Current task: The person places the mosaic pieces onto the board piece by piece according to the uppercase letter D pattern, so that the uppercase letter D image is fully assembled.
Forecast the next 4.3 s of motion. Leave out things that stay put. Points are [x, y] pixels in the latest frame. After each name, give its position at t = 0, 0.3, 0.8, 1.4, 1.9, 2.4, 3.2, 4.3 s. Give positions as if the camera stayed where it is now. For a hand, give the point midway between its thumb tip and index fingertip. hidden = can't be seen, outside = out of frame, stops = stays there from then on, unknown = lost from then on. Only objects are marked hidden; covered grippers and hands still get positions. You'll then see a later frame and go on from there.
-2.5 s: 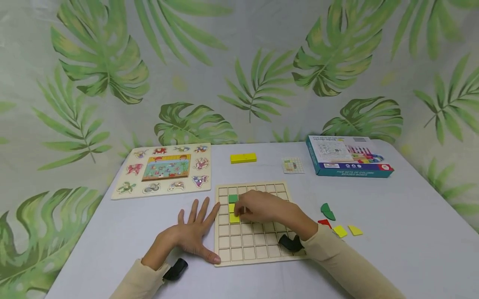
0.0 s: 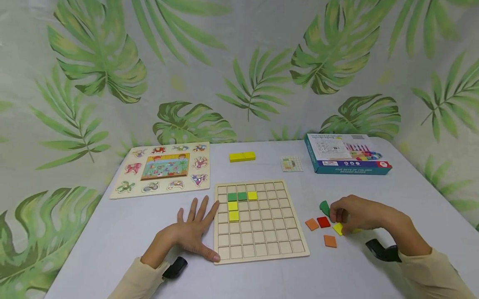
yellow square tile: [338, 228] [338, 227] [337, 228] [323, 219] [300, 215] [269, 214] [235, 221] [234, 224]
right hand: [339, 229] [338, 229] [336, 228] [323, 218] [301, 212] [272, 212] [240, 217] [240, 225]

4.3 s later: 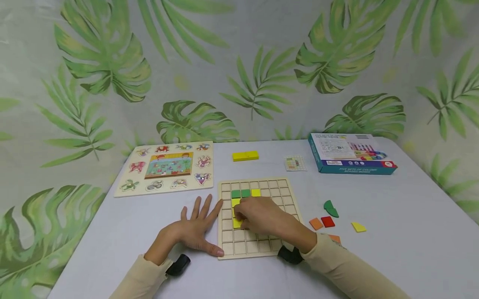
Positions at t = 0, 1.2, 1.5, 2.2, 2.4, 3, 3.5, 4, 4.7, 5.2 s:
orange square tile: [317, 223] [317, 223] [317, 223] [313, 222] [311, 220] [305, 213] [304, 210] [283, 212] [247, 220] [239, 230]
right hand: [243, 224] [302, 217] [309, 218] [312, 222] [311, 220] [304, 213] [303, 210] [284, 213] [247, 220] [240, 230]

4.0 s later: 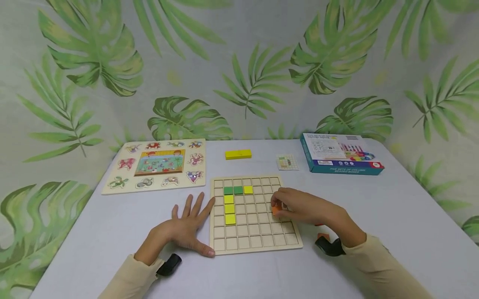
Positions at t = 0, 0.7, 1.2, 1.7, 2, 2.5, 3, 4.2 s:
orange square tile: [275, 210] [240, 218] [232, 229] stops
right hand: [276, 212] [240, 219] [232, 229] [233, 233] [237, 239] [256, 253] [296, 247] [321, 240]

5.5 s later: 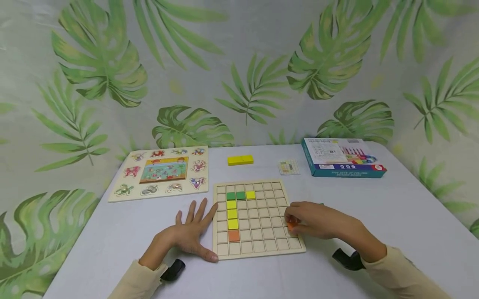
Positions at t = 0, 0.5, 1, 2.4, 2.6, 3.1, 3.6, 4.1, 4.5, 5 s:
orange square tile: [292, 225] [267, 223] [247, 232] stops
right hand: [290, 227] [267, 226] [248, 234] [248, 239] [249, 241] [256, 238] [290, 227] [322, 220] [339, 224] [347, 225]

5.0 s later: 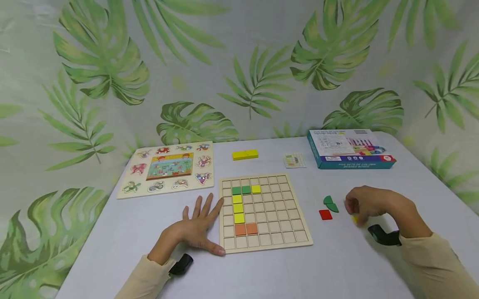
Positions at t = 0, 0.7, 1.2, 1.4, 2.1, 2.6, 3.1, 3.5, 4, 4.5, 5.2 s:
yellow quarter-circle tile: [356, 218] [335, 209] [302, 204] [287, 205] [262, 222] [262, 224] stops
right hand: [354, 218] [332, 208] [303, 204] [289, 204] [264, 219] [265, 224] [265, 228] [266, 230] [265, 227] [267, 225] [316, 202]

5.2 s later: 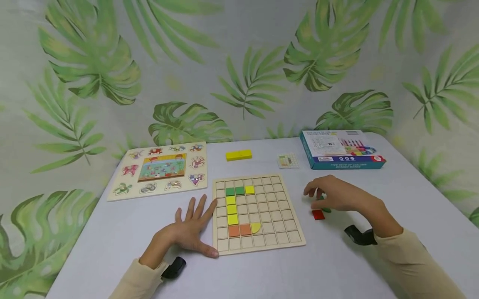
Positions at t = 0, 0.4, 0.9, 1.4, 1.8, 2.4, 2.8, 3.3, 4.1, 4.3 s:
green quarter-circle tile: [326, 209] [326, 209] [323, 205] [321, 204] [316, 200] [307, 197] [295, 199] [276, 203] [264, 217] [264, 217]
right hand: [309, 202] [323, 209] [322, 208] [320, 208] [316, 202] [309, 196] [297, 201] [278, 206] [267, 217] [267, 218]

